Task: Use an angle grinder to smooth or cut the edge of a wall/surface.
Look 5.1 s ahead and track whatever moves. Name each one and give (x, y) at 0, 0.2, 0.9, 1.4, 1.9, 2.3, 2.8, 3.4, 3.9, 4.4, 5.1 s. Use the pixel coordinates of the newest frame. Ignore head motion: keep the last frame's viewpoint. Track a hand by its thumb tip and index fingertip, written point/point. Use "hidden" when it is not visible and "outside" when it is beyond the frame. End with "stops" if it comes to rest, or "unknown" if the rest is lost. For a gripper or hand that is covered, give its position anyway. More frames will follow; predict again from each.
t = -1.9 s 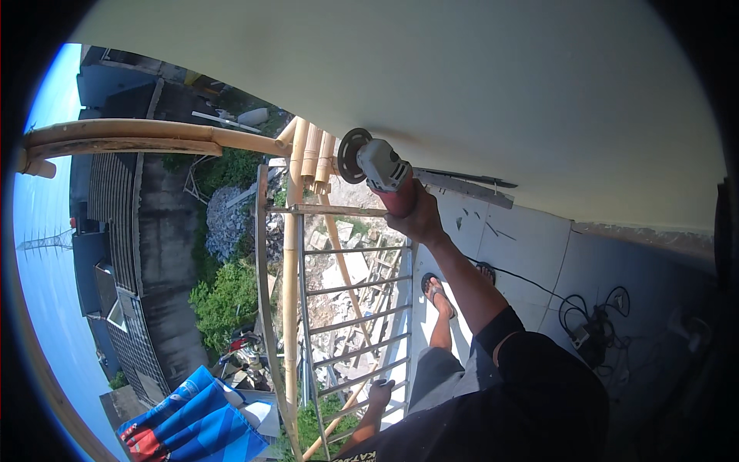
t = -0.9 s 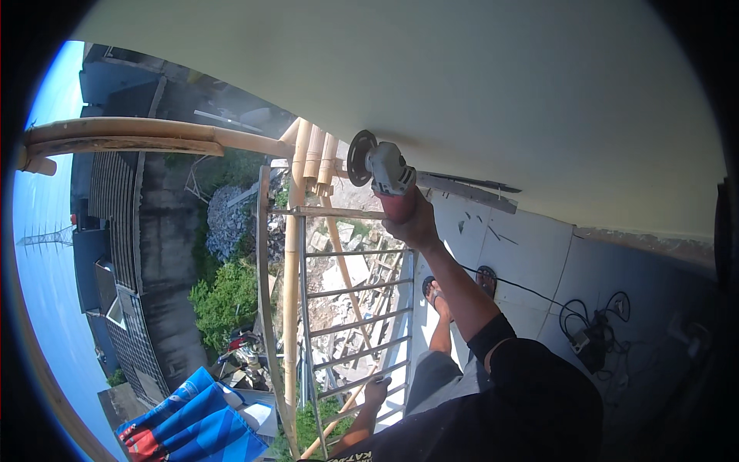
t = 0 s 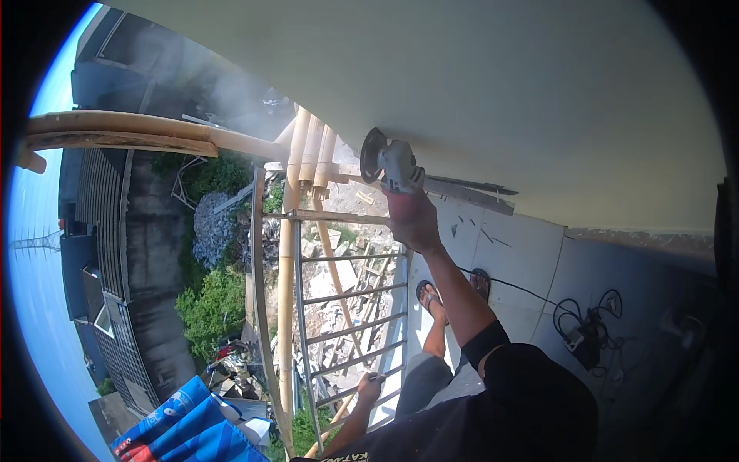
red and silver corded angle grinder: (401, 180) (402, 188) (389, 182) (384, 180) (386, 179) (386, 179) (386, 179) (387, 180) (401, 187) stops
right hand: (388, 219)/(399, 188) (390, 227)/(401, 197) (379, 224)/(392, 192) (376, 223)/(385, 190) (377, 221)/(386, 190) (376, 222)/(385, 192) (377, 221)/(385, 191) (378, 224)/(382, 194) (387, 232)/(396, 205) stops

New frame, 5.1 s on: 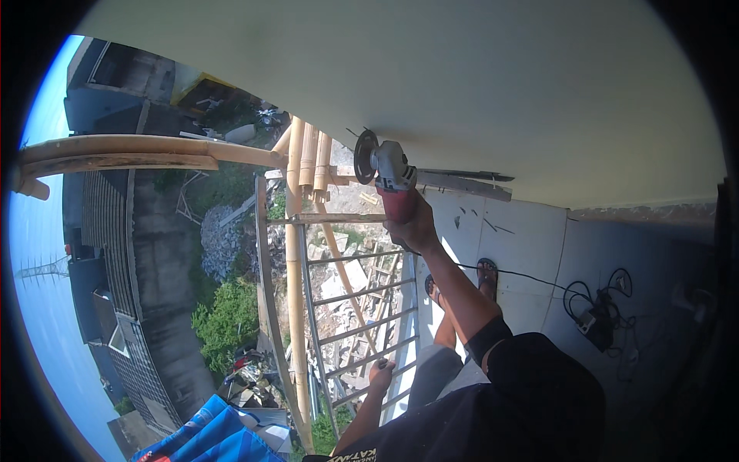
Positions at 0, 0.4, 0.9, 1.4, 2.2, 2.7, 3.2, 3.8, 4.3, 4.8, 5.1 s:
red and silver corded angle grinder: (395, 180) (396, 179) (392, 177) (399, 191) (413, 165) (403, 165) (391, 164) (393, 162) (394, 160) (393, 157) (395, 171)
left hand: (392, 362)/(386, 361) (394, 361)/(388, 360) (396, 361)/(389, 360) (411, 351)/(405, 350) (413, 330)/(413, 332) (392, 340)/(396, 343) (385, 332)/(388, 332) stops
right hand: (384, 222)/(394, 200) (386, 221)/(395, 200) (384, 223)/(392, 195) (397, 237)/(404, 211) (453, 206)/(456, 164) (438, 205)/(446, 168) (430, 205)/(439, 168) unknown

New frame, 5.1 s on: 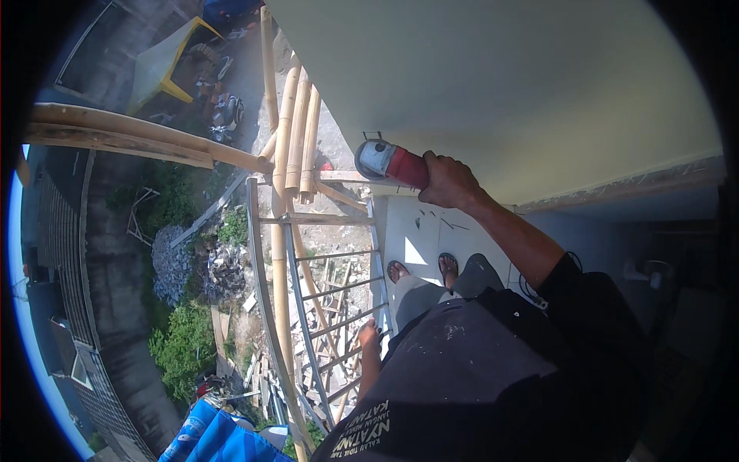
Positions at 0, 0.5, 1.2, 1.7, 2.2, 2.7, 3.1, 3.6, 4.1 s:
red and silver corded angle grinder: (397, 164) (414, 212) (419, 235) (408, 212) (408, 200) (414, 199) (415, 200) (410, 198) (400, 199)
left hand: (371, 317)/(373, 320) (383, 314)/(384, 317) (455, 288)/(445, 286) (455, 278)/(449, 270) (454, 260)/(451, 254) (451, 254)/(449, 243) (435, 269)/(430, 264) (425, 274)/(420, 268) (417, 211)/(424, 205)
right hand: (427, 194)/(431, 168) (440, 240)/(443, 216) (441, 251)/(440, 232) (425, 221)/(422, 208) (425, 210)/(422, 196) (430, 211)/(428, 196) (430, 212)/(428, 199) (425, 209)/(423, 196) (416, 210)/(416, 197)

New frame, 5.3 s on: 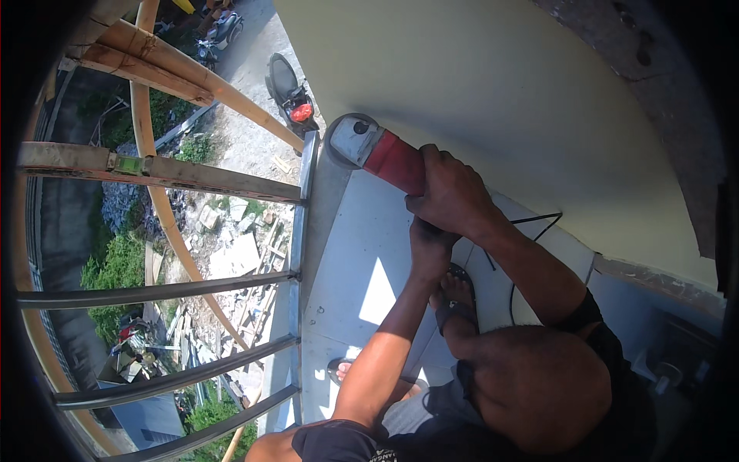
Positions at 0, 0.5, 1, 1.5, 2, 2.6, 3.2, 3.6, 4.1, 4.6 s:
left hand: (464, 225)/(447, 209) (461, 223)/(445, 206) (453, 223)/(444, 209) (448, 222)/(443, 210) (447, 222)/(443, 211) (450, 225)/(435, 210) (446, 225)/(439, 212) stops

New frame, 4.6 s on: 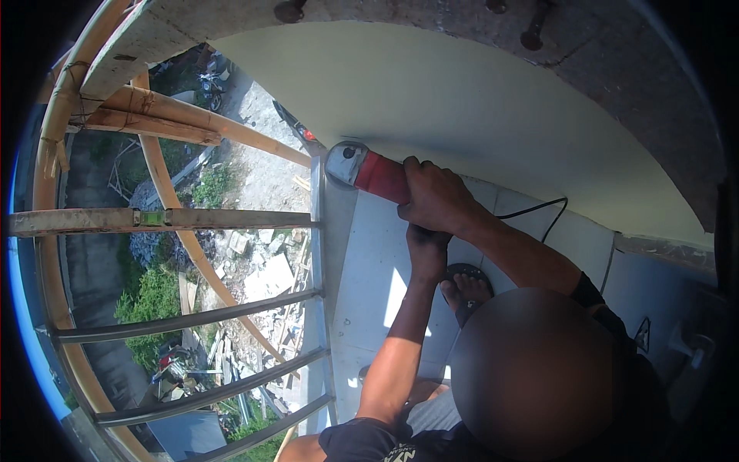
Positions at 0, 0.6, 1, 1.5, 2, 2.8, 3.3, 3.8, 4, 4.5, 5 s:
red and silver corded angle grinder: (375, 173) (377, 173) (379, 183) (379, 175) (378, 171) (381, 192) (380, 202) (364, 206) (366, 204) (356, 214) (362, 215)
left hand: (452, 225)/(442, 213) (449, 225)/(441, 212) (450, 228)/(445, 217) (452, 230)/(446, 218) (451, 229)/(444, 212) (458, 243)/(445, 221) (441, 269)/(431, 244) (396, 282)/(380, 251) (400, 282)/(383, 248) (414, 288)/(391, 260) (401, 394)/(403, 362)
right hand: (413, 206)/(418, 177) (413, 204)/(419, 177) (417, 213)/(420, 184) (417, 209)/(422, 179) (416, 205)/(421, 176) (414, 228)/(421, 197) (391, 246)/(406, 216) (358, 249)/(374, 224) (359, 248)/(376, 223) (363, 258)/(375, 230) (377, 259)/(390, 227)

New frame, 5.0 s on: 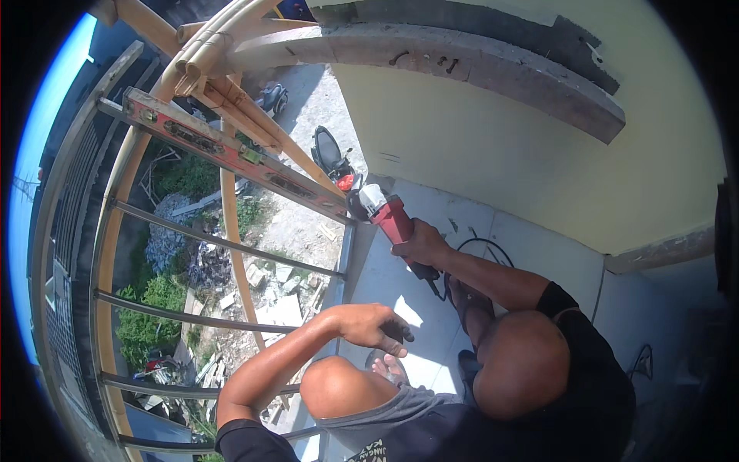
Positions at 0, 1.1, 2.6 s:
red and silver corded angle grinder: (389, 217) (450, 271) (580, 293)
left hand: (404, 355)/(408, 337) (462, 310)/(461, 316) (425, 350)/(417, 337)
right hand: (396, 250)/(409, 233) (445, 292)/(440, 292) (584, 311)/(571, 308)

